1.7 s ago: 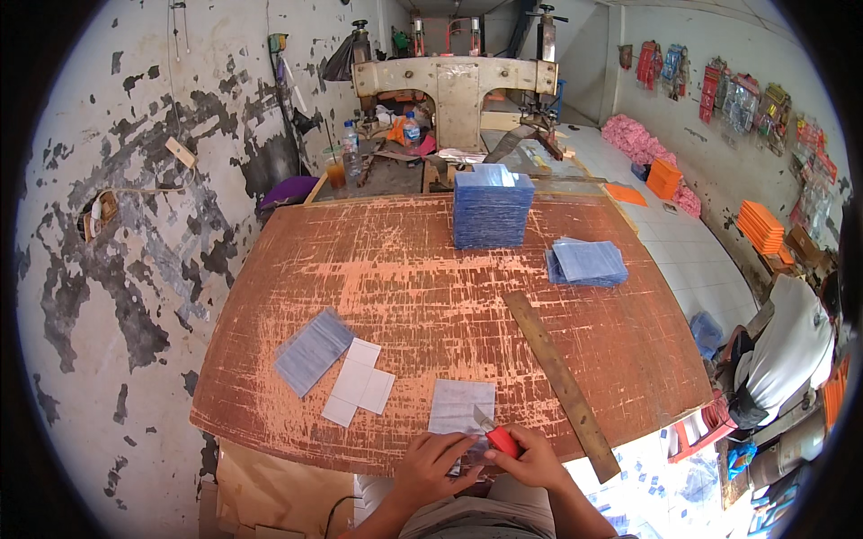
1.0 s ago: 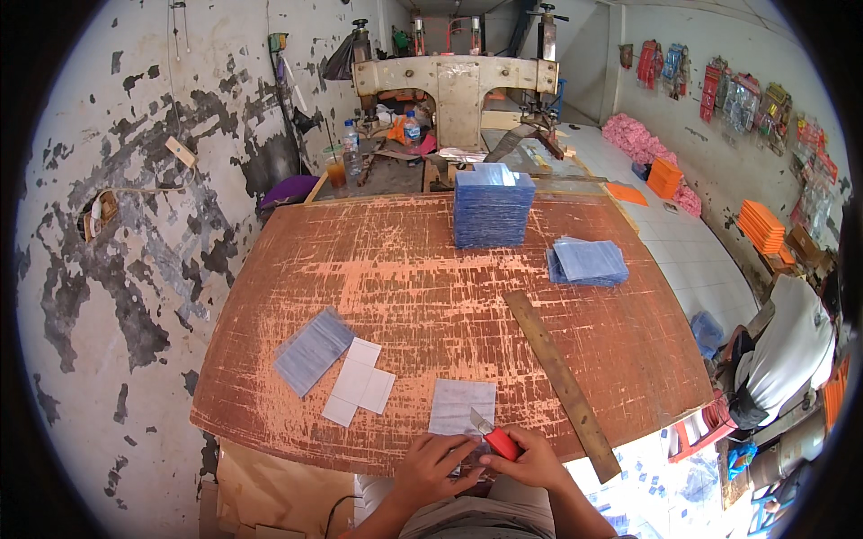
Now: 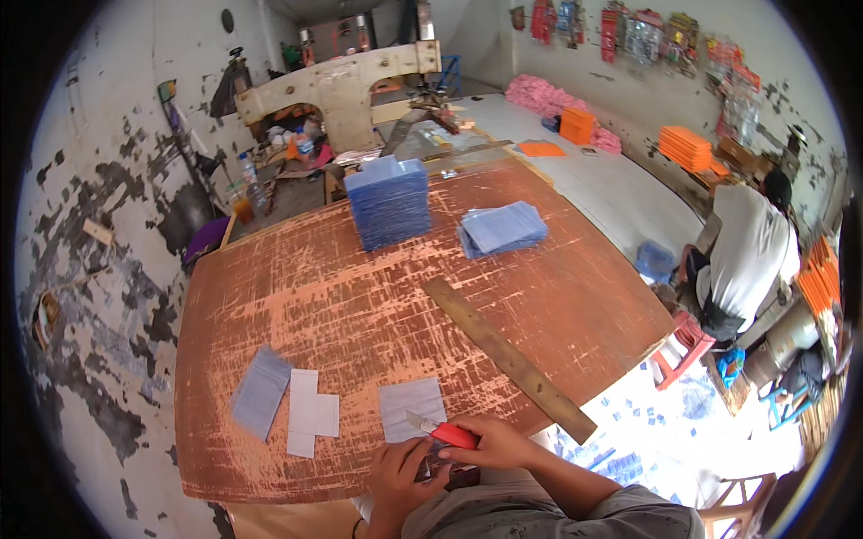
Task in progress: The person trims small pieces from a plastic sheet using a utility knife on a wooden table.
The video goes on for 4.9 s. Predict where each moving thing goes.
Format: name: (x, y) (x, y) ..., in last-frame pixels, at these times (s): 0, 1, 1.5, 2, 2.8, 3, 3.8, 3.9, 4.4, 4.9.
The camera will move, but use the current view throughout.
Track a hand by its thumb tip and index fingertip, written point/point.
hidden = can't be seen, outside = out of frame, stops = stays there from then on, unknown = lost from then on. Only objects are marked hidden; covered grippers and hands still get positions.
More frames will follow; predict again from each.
red utility knife: (448, 433) (453, 404) (468, 461) (480, 450) (485, 420) (476, 431) (475, 482) stops
small clear plastic piece: (434, 459) (403, 448) (423, 438) (422, 438) (446, 445) (442, 448) (423, 463) stops
left hand: (447, 466)/(431, 444) (420, 453)/(394, 429) (417, 446)/(405, 427) (402, 444)/(405, 432) (388, 437)/(358, 416) (435, 460)/(414, 427) (422, 466)/(409, 455) stops
right hand: (441, 458)/(442, 433) (452, 426)/(459, 389) (467, 476)/(446, 452) (461, 471)/(454, 448) (466, 440)/(470, 446) (461, 448)/(462, 449) (463, 498)/(455, 476) stops

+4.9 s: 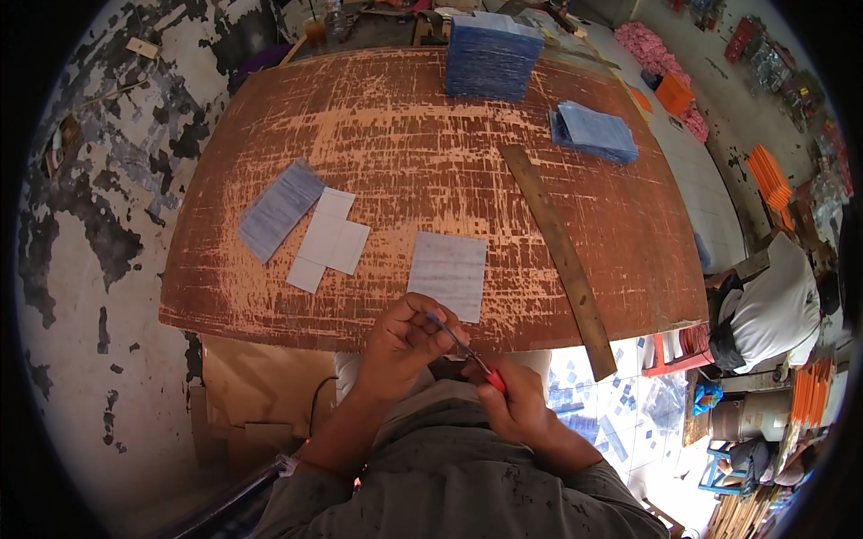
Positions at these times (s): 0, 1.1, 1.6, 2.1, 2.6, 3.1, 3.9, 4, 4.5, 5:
red utility knife: (491, 377) (493, 379) (495, 378) (486, 373) (495, 377) (489, 370) (491, 375) (482, 363) (498, 345) (527, 368)
small clear plastic piece: (446, 330) (448, 329) (448, 328) (445, 325) (444, 326) (443, 321) (444, 324) (440, 319) (434, 325) (467, 337)
left hand: (444, 336)/(439, 319) (445, 335)/(438, 317) (445, 334)/(438, 317) (444, 335)/(435, 316) (444, 333)/(435, 314) (443, 327)/(433, 308) (439, 331)/(433, 310) (435, 327)/(430, 309) (436, 322)/(435, 312) (465, 343)/(465, 333)
right hand: (470, 388)/(471, 363) (469, 389)/(470, 361) (471, 390)/(471, 364) (468, 386)/(467, 360) (471, 387)/(470, 358) (471, 383)/(469, 356) (467, 381)/(464, 362) (469, 378)/(464, 362) (496, 357)/(495, 337) (510, 384)/(514, 362)

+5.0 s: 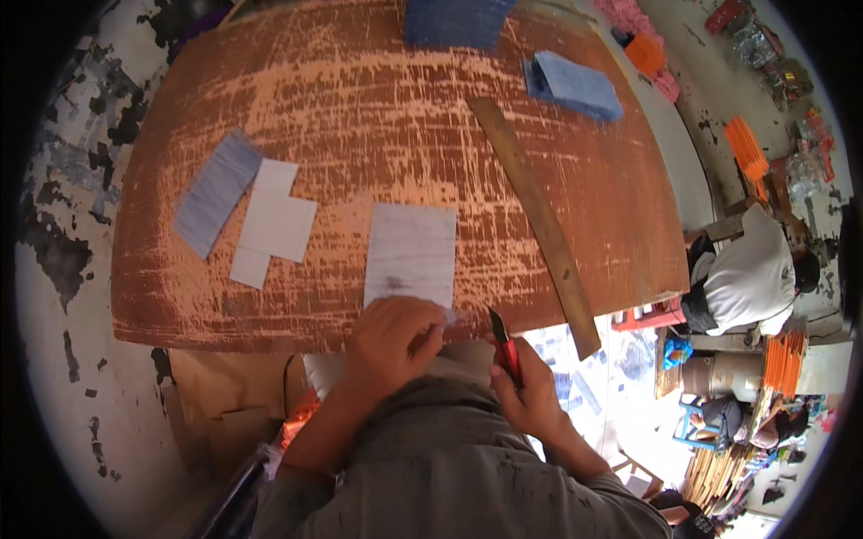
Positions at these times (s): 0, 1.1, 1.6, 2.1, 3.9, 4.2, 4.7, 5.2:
red utility knife: (507, 350) (489, 355) (473, 327) (463, 319) (458, 330) (464, 331) (460, 323) (455, 318)
small clear plastic piece: (438, 323) (415, 297) (415, 295) (420, 295) (417, 288) stops
left hand: (437, 330)/(437, 321) (419, 313)/(416, 309) stops
right hand: (489, 370)/(492, 345) (470, 354)/(477, 305) (472, 342)/(476, 306) (467, 335)/(472, 310) (472, 357)/(462, 309) (478, 357)/(467, 310) (476, 350)/(464, 303) (471, 345)/(459, 300)

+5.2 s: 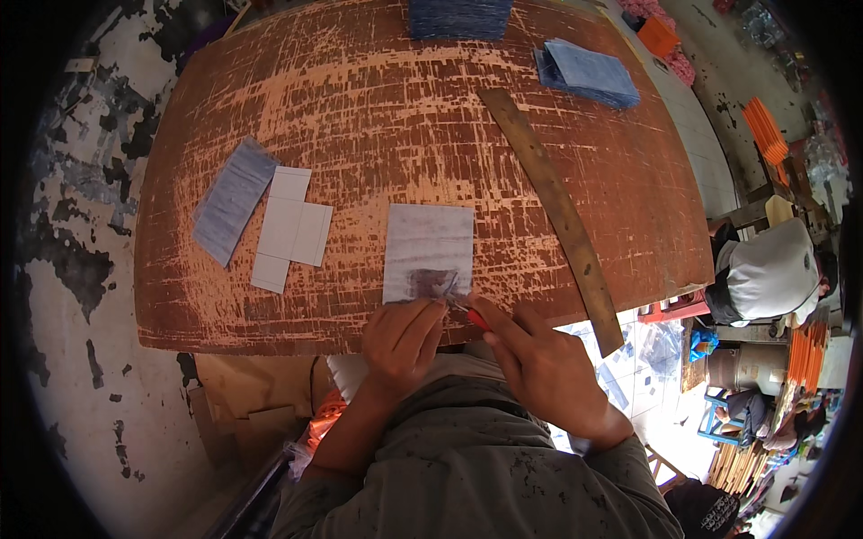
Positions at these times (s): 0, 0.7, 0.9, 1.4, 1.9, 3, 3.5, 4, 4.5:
right hand: (491, 344)/(478, 299) (485, 340)/(472, 293) (483, 339)/(471, 291) (480, 334)/(469, 289) (482, 327)/(471, 288) (496, 346)/(487, 298) (496, 346)/(487, 299) (491, 340)/(483, 298) (490, 336)/(480, 293)

